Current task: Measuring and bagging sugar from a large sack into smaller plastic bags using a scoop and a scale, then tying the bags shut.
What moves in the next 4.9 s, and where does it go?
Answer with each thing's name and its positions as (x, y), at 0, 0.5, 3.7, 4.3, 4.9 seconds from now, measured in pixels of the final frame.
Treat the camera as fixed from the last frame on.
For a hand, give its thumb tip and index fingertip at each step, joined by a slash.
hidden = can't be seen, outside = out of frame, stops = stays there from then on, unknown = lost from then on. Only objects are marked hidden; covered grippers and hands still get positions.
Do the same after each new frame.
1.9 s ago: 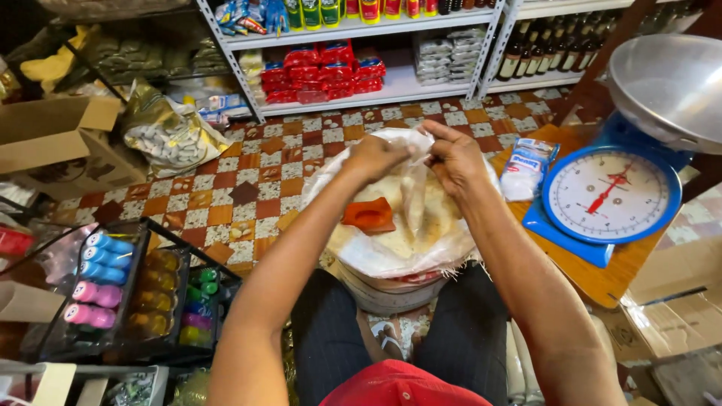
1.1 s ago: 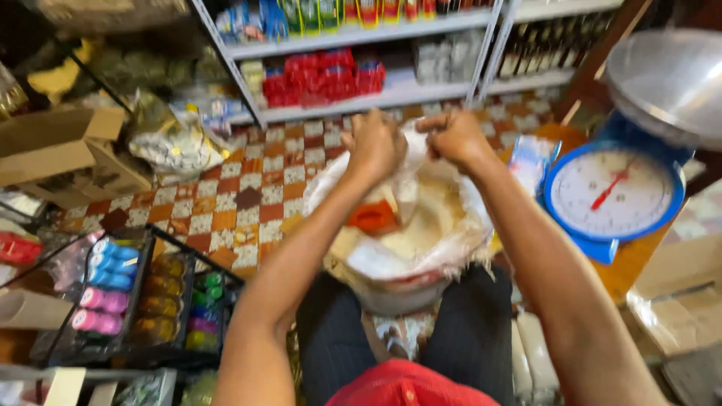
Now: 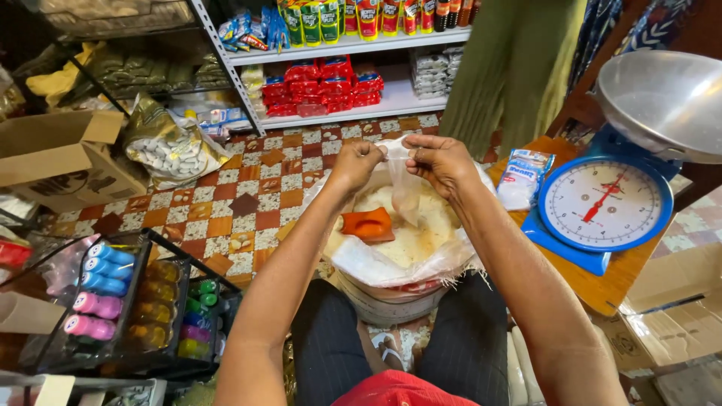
small clear plastic bag: (403, 183) (399, 193) (400, 199) (395, 195) (396, 205)
right hand: (409, 153)/(408, 137) (409, 161)/(406, 144) (417, 175)/(407, 158) (407, 170)/(406, 145) (410, 183)/(405, 151)

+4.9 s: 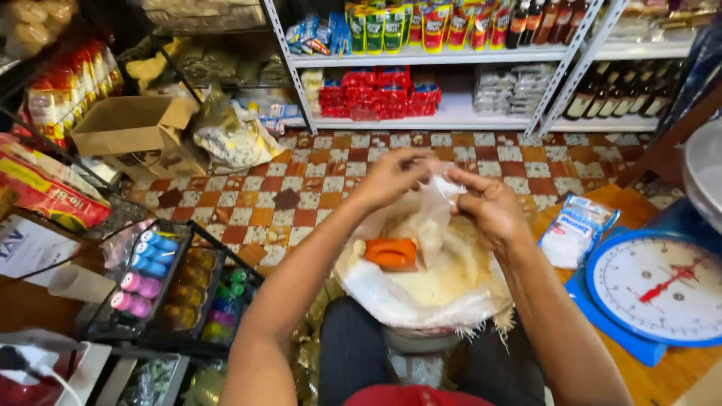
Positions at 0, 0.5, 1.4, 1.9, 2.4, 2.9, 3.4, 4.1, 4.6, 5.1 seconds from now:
small clear plastic bag: (432, 220) (463, 220) (462, 228) (462, 228) (452, 236) (448, 230) (449, 229) (448, 235) stops
orange plastic scoop: (389, 254) (404, 254) (410, 229) (403, 225) (383, 219) (377, 220) (381, 196) (412, 177) (432, 177) (428, 141)
left hand: (436, 168)/(436, 158) (396, 258)/(397, 246) (407, 230)/(406, 232) (393, 236)/(395, 231) (362, 236)/(364, 219) (357, 239)/(356, 222) (354, 212)/(354, 185) (387, 188)/(397, 170) (420, 182)/(423, 180) (493, 160)/(493, 178)
right hand: (451, 200)/(451, 167) (475, 198)/(479, 168) (476, 206)/(480, 178) (476, 207)/(481, 182) (472, 209)/(473, 184) (471, 206)/(469, 182) (466, 208)/(467, 182) (458, 210)/(466, 178) (452, 212)/(459, 181) (443, 215)/(452, 209)

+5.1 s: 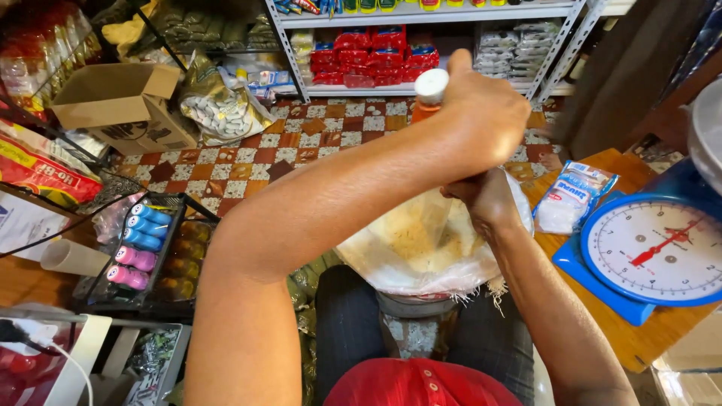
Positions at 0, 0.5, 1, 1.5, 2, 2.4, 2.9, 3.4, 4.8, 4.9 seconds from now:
small clear plastic bag: (441, 206) (438, 206) (454, 188) (468, 196) (457, 197) (465, 198) (466, 192) (467, 199) stops
orange plastic scoop: (428, 108) (439, 132) (387, 170) (399, 189) (392, 210) (393, 196) (402, 217) (422, 221) (408, 213) (404, 210)
left hand: (496, 127)/(495, 146) (426, 156)/(433, 149) (362, 183)/(373, 162) (391, 210)/(403, 203) (389, 210)/(389, 211) (369, 206)/(382, 193) (394, 221)/(398, 215) (409, 225)/(415, 220) (406, 222)/(402, 213) (402, 223)/(397, 210)
right hand: (443, 187)/(451, 180) (455, 175)/(454, 149) (474, 170)/(481, 139) (491, 177)/(500, 143) (483, 182)/(491, 149) (487, 179)/(496, 146) (492, 175)/(503, 144) (488, 179)/(500, 148) (484, 182)/(494, 151) (484, 183)/(494, 152)

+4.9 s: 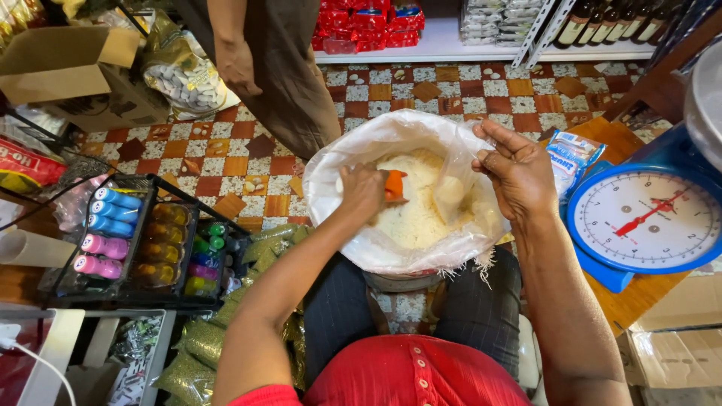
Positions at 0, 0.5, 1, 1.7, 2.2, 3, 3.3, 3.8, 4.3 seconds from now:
small clear plastic bag: (455, 178) (448, 182) (447, 181) (438, 192) (435, 197) (439, 187) (443, 177) (452, 178) (457, 181)
orange plastic scoop: (391, 186) (375, 173) (364, 163) (406, 129) (429, 131) (434, 109) (362, 115) (384, 200) (401, 205)
left hand: (389, 200)/(384, 186) (356, 189)/(358, 169) (341, 182)/(342, 159) (388, 136)/(397, 113) (413, 95)/(426, 105) (427, 127)/(421, 113) (344, 125)/(357, 114) (367, 197)/(373, 196) (386, 203)/(393, 202)
right hand: (476, 157)/(487, 122) (467, 158)/(475, 124) (465, 161)/(473, 126) (456, 163)/(465, 127) (443, 171)/(447, 130) (458, 152)/(462, 123) (463, 149)/(469, 116) (473, 156)/(484, 122) (477, 161)/(488, 127)

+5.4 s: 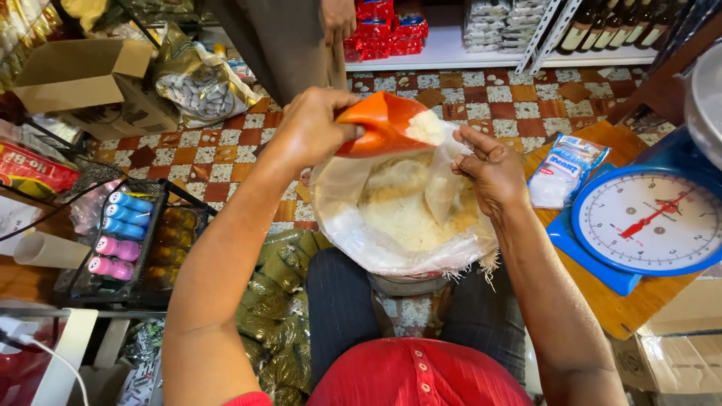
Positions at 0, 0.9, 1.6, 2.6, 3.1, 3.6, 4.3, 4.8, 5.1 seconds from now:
small clear plastic bag: (444, 180) (437, 198) (439, 181) (454, 180) (461, 188) (462, 186) (455, 185) (448, 199) (446, 211)
orange plastic scoop: (386, 124) (422, 111) (400, 109) (400, 169) (421, 170) (399, 185) (398, 129) (437, 136) (443, 107)
left hand: (360, 134)/(369, 112) (459, 96)/(464, 120) (381, 106)/(396, 114) (396, 171)/(396, 170) (424, 178)/(423, 180) (389, 194)/(392, 185) (373, 144)/(379, 118) (439, 147)/(431, 144) (509, 125)/(493, 142)
right hand: (456, 160)/(465, 128) (448, 164)/(446, 144) (458, 153)/(466, 123) (476, 158)/(487, 126) (487, 165)/(497, 132) (483, 165)/(493, 131) (470, 165)/(480, 131) (456, 170)/(465, 133) (459, 174)/(459, 159)

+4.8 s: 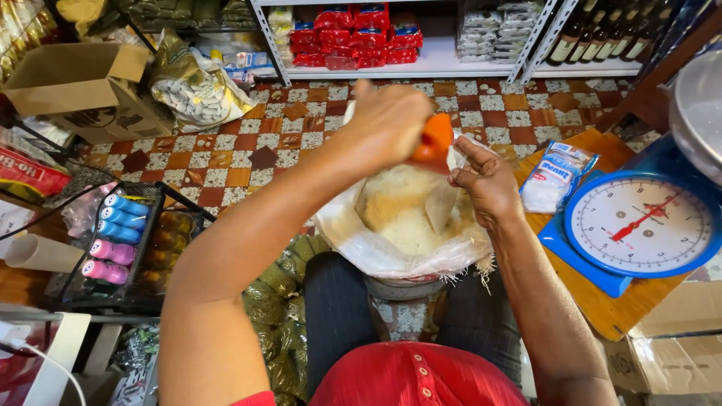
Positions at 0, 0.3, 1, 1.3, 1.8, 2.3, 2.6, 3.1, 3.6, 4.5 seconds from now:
small clear plastic bag: (441, 203) (439, 214) (437, 184) (445, 180) (457, 187) (458, 184) (457, 188) (443, 194) (434, 205) (440, 193)
orange plastic scoop: (431, 141) (436, 113) (372, 104) (384, 191) (397, 203) (404, 205) (385, 182) (397, 134) (432, 139) (405, 128)
left hand: (432, 151)/(425, 148) (499, 131)/(484, 147) (343, 116)/(356, 91) (370, 197)/(373, 181) (384, 205)/(387, 200) (390, 208)/(397, 199) (362, 189)/(369, 174) (368, 142)/(376, 123) (417, 112)/(423, 124) (384, 130)/(389, 133)
right hand: (449, 174)/(457, 139) (452, 178)/(452, 164) (458, 162)/(460, 132) (465, 160)/(472, 129) (483, 164)/(489, 132) (483, 165)/(492, 134) (474, 170)/(482, 137) (458, 169)/(467, 137) (445, 174)/(450, 141) (460, 166)/(464, 138)

